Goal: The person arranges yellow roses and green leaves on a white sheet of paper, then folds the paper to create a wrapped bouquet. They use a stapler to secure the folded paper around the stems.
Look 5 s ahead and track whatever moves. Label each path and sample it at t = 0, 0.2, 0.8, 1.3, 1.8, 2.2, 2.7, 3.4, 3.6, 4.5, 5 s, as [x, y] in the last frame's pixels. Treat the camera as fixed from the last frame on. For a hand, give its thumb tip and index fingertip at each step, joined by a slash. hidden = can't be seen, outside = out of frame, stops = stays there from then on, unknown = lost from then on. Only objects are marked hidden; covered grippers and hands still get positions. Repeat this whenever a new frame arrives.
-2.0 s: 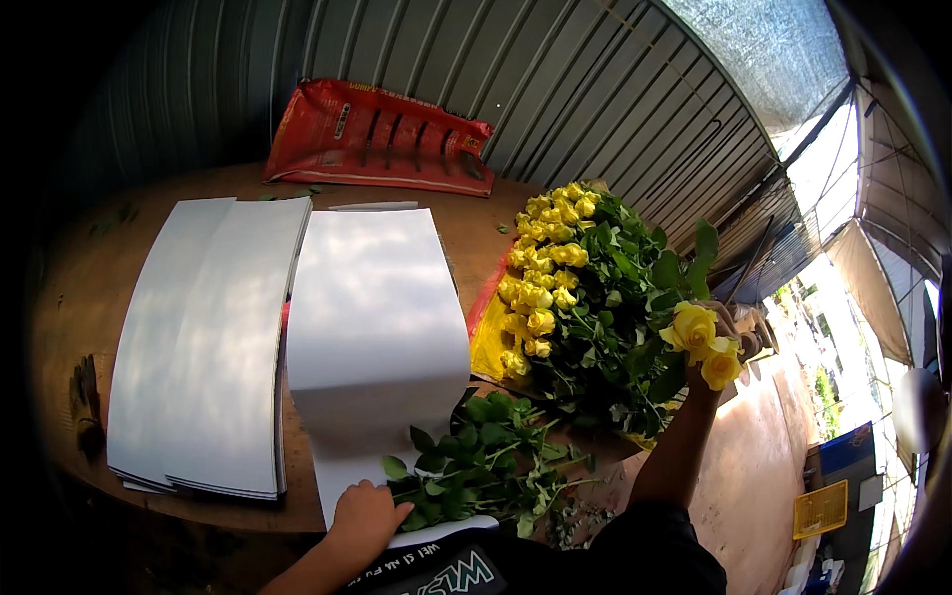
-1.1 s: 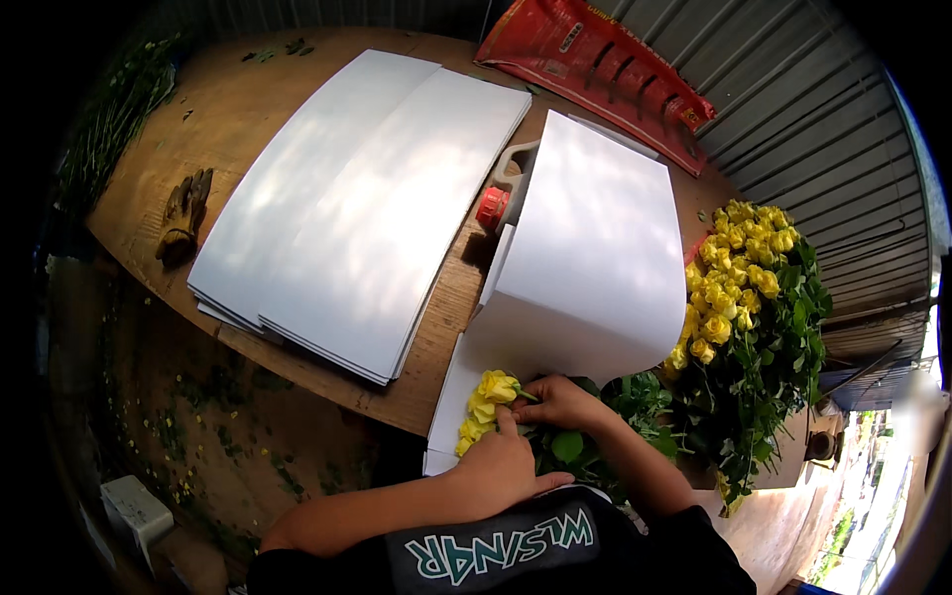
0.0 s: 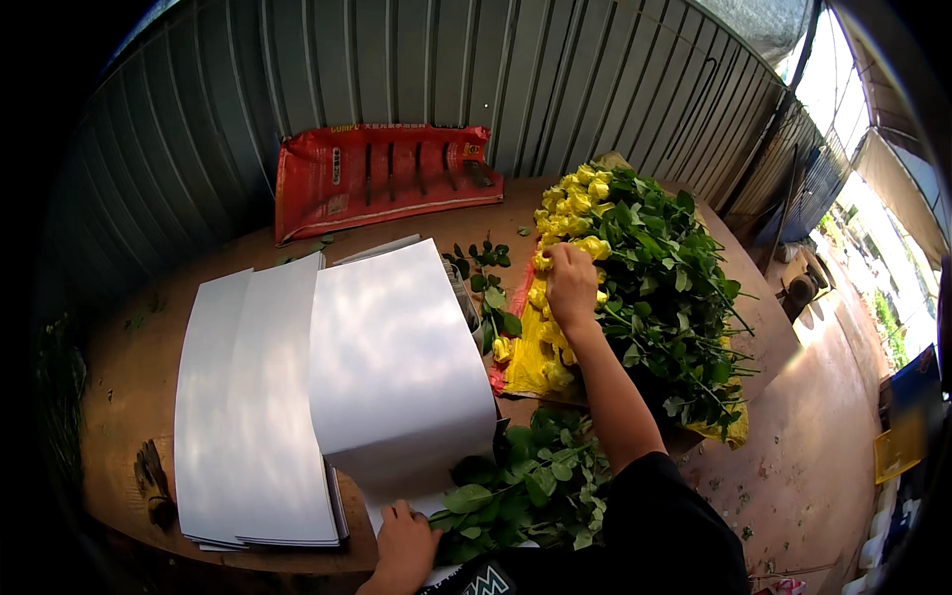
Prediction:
yellow rose: hidden [605, 300] [712, 332] [567, 381] [532, 308] [511, 336] [511, 336] [511, 336] [511, 336] hidden hidden
pair of yellow roses: hidden hidden hidden hidden hidden hidden [603, 319] [728, 369] [635, 301] [596, 294] [725, 370]
left hand: [441, 535]/[420, 526] [446, 533]/[427, 524] [447, 535]/[437, 531] [460, 536]/[439, 534] [454, 539]/[433, 531] [454, 541]/[432, 533] [455, 539]/[432, 531] [455, 539]/[433, 532] [456, 537]/[433, 533] stops
right hand: [557, 273]/[553, 262] [618, 314]/[624, 303] [708, 346]/[699, 324] [581, 408]/[578, 394] [527, 287]/[523, 292] [619, 297]/[612, 287] [612, 339]/[601, 317] [700, 331]/[697, 316] [653, 316]/[651, 305] [606, 313]/[602, 295] [707, 353]/[712, 330]

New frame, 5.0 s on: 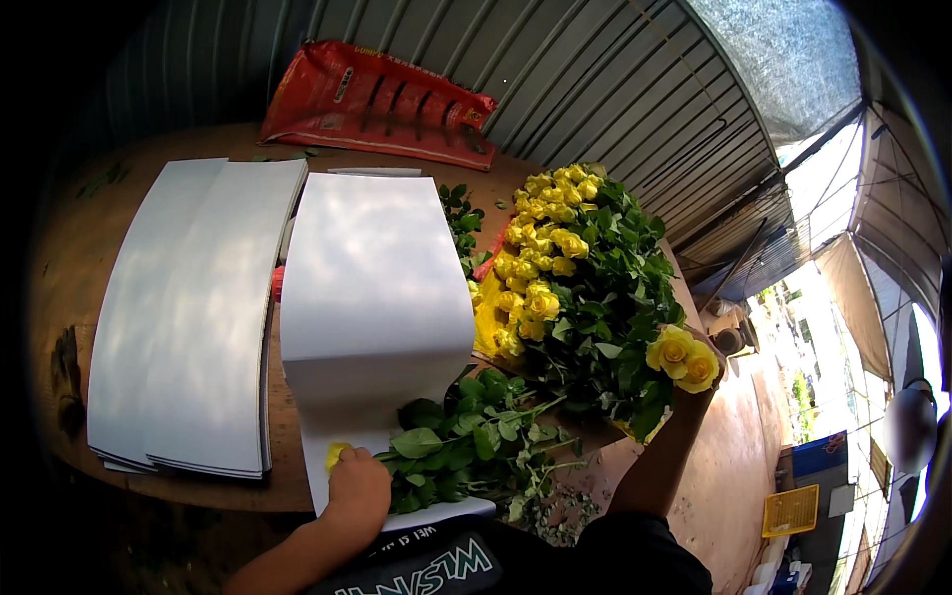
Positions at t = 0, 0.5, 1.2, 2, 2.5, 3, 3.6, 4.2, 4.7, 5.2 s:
pair of yellow roses: [683, 358] [751, 363] [543, 360] [347, 448] [334, 443] [334, 443] [334, 443] [334, 443] hidden hidden
yellow rose: hidden hidden hidden hidden hidden [580, 291] [692, 281] [341, 415] stops
left hand: [383, 483]/[366, 476] [375, 483]/[367, 478] [386, 485]/[370, 480] [387, 481]/[376, 471] [374, 480]/[360, 476] [380, 478]/[361, 471] [380, 477]/[362, 466] [386, 479]/[375, 463] [366, 466]/[360, 458] [337, 450]/[351, 438]
right hand: [663, 344]/[672, 327] [727, 341]/[741, 319] [563, 375]/[576, 353] [379, 443]/[379, 437] [456, 354]/[453, 344] [582, 299]/[583, 290] [696, 298]/[703, 283] [371, 416]/[368, 408] [376, 423]/[376, 422] [368, 429]/[370, 426]

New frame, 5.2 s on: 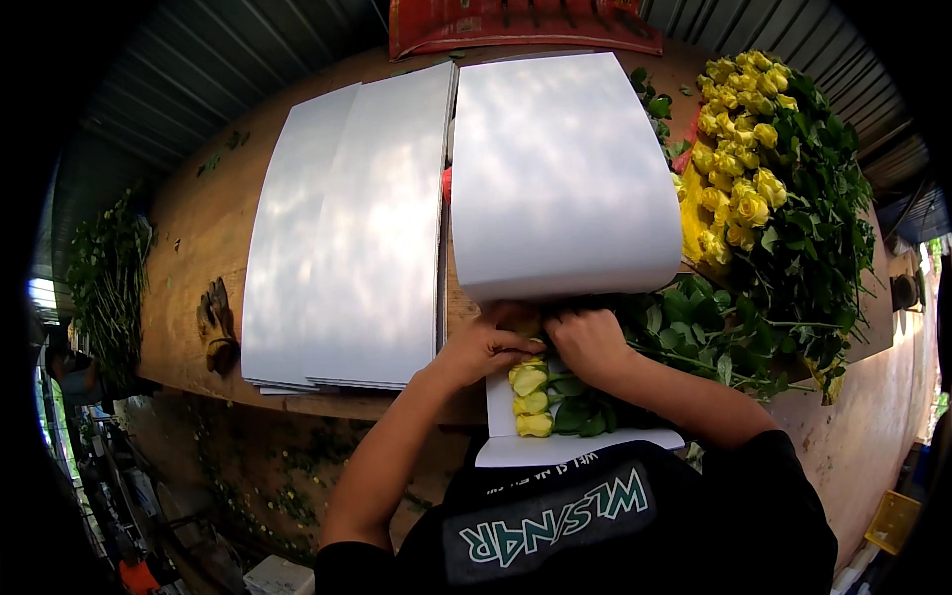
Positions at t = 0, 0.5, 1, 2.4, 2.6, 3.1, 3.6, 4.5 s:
white corrugated wrapping sheet: [565, 253] [569, 245] [702, 270] [572, 397] [566, 378] [563, 364] [570, 355] [574, 345]
yellow rose: hidden hidden hidden hidden hidden [805, 147] [775, 200] [909, 248]
yellow rose: hidden hidden hidden hidden hidden [756, 187] [755, 189] [903, 286]
left hand: [522, 360]/[540, 348] [522, 360]/[545, 347] [530, 341]/[530, 336] [551, 467]/[560, 436] [554, 462]/[561, 432] [560, 461]/[568, 432] [564, 458]/[572, 430] [580, 456]/[580, 434]
right hand: [560, 337]/[561, 334] [694, 135]/[681, 121] [564, 339]/[543, 293] [750, 204]/[745, 191] [817, 159]/[816, 148] [843, 207]/[845, 200] [783, 215]/[789, 205] [882, 243]/[892, 220]

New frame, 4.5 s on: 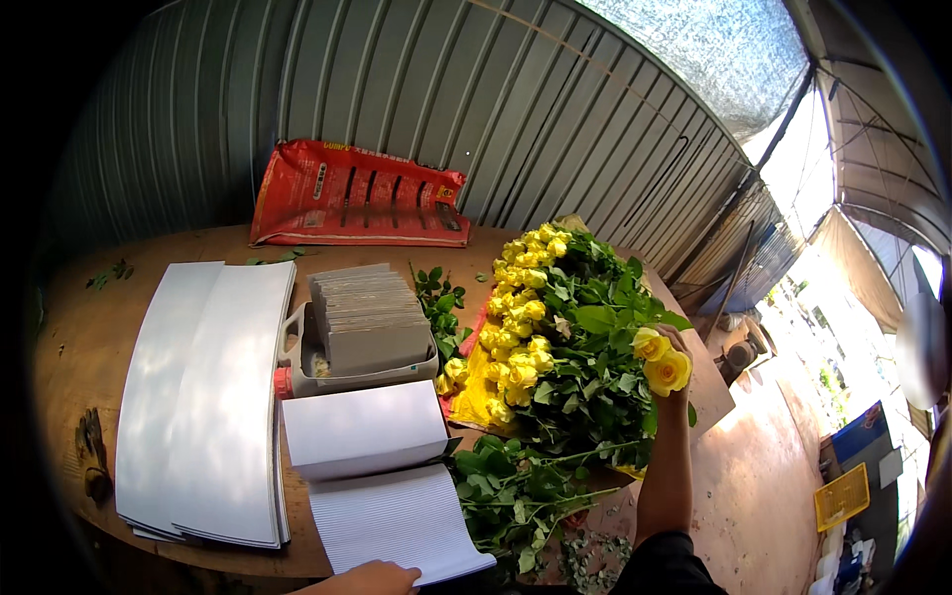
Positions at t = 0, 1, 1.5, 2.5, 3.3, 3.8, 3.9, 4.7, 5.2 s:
yellow rose: [650, 345] [370, 575] [363, 573] stops
yellow rose: [668, 372] [413, 550] [530, 393] [455, 369] stops
small bunch of yellow roses: hidden hidden hidden [517, 317] [541, 335] [668, 325] [667, 330] [772, 284] [400, 516]
left hand: [417, 592]/[415, 577] [427, 594]/[419, 586] outside/[406, 594] outside outside/[394, 594] [410, 592]/[400, 593] [410, 593]/[400, 592] outside/[403, 592] [414, 592]/[407, 584]
right hand: [639, 352]/[644, 329] [417, 564]/[417, 554] [522, 414]/[520, 392] [529, 328]/[522, 321] [560, 342]/[557, 328] [659, 331]/[666, 324] [659, 336]/[663, 329] [738, 282]/[740, 277] [437, 513]/[423, 500]

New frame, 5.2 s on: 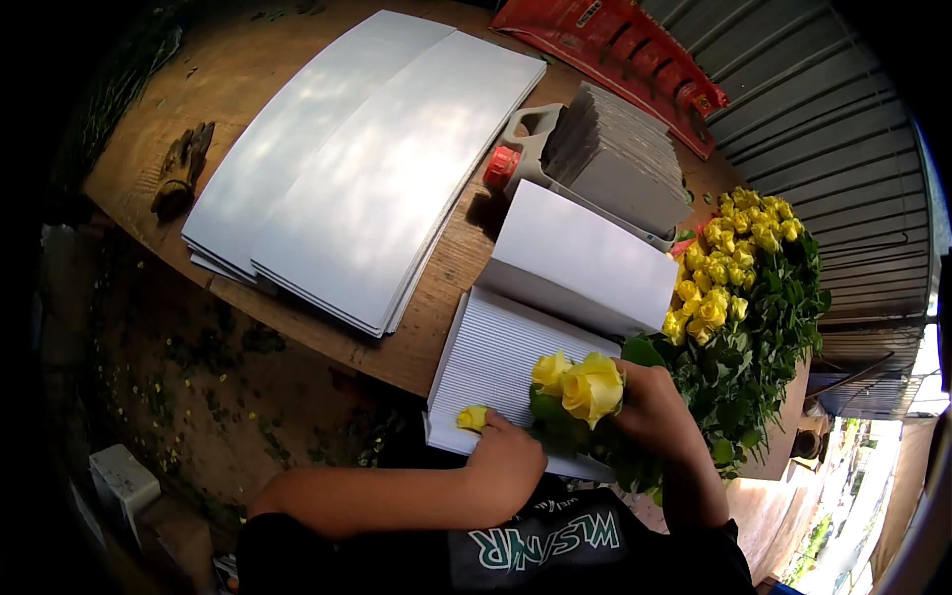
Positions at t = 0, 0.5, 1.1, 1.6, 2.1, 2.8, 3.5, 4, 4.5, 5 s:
small bunch of yellow roses: [580, 384] [517, 381] [493, 379] stops
yellow rose: [738, 308] [738, 308] [738, 308] [738, 308] [761, 304] [531, 376] [528, 333] [505, 344] stops
yellow rose: hidden hidden hidden hidden hidden hidden hidden hidden [711, 302] [763, 355]
left hand: [504, 461]/[501, 448] [518, 454]/[518, 430] [505, 461]/[502, 442] [503, 478]/[493, 427] [504, 478]/[487, 430] [513, 463]/[508, 442] [557, 453]/[517, 393] [520, 416]/[518, 380] [485, 401]/[506, 368] [484, 403]/[505, 372]
right hand: [605, 399]/[600, 376] [535, 406]/[534, 397] [527, 389]/[537, 385] [650, 309]/[649, 296] [743, 338]/[751, 332] [557, 407]/[549, 396] [540, 386]/[541, 373] [535, 368]/[532, 352] [722, 309]/[720, 300] [760, 350]/[760, 342]

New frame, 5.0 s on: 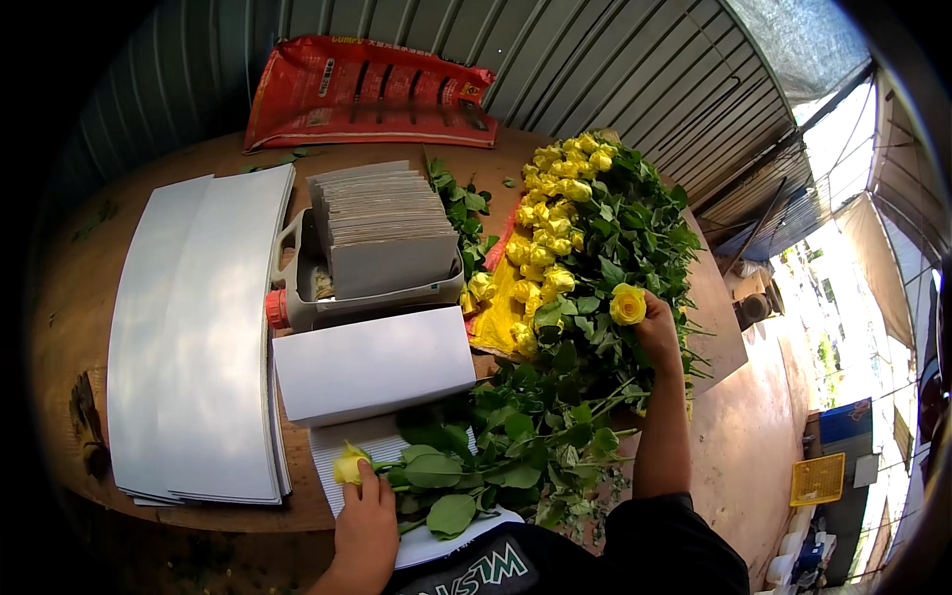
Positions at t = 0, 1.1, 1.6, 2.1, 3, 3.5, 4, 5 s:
white corrugated wrapping sheet: [381, 434] [381, 434] [381, 434] [381, 434] [381, 434] [381, 434] [381, 434] [432, 557]
yellow rose: [628, 305] [537, 184] [477, 251] stops
yellow rose: hidden hidden [580, 215] [767, 252] [368, 425] [357, 428] [361, 430] hidden
left hand: [379, 515]/[380, 482] [391, 513]/[383, 481] [392, 518]/[383, 487] [385, 498]/[385, 488] [401, 497]/[392, 476] [365, 465]/[375, 451] [373, 477]/[373, 456] [381, 478]/[375, 414]
right hand: [619, 306]/[615, 298] [561, 187]/[551, 161] [597, 223]/[601, 209] [748, 250]/[757, 238] [398, 435]/[402, 427] [396, 444]/[390, 423] [399, 457]/[391, 423] [573, 574]/[597, 502]

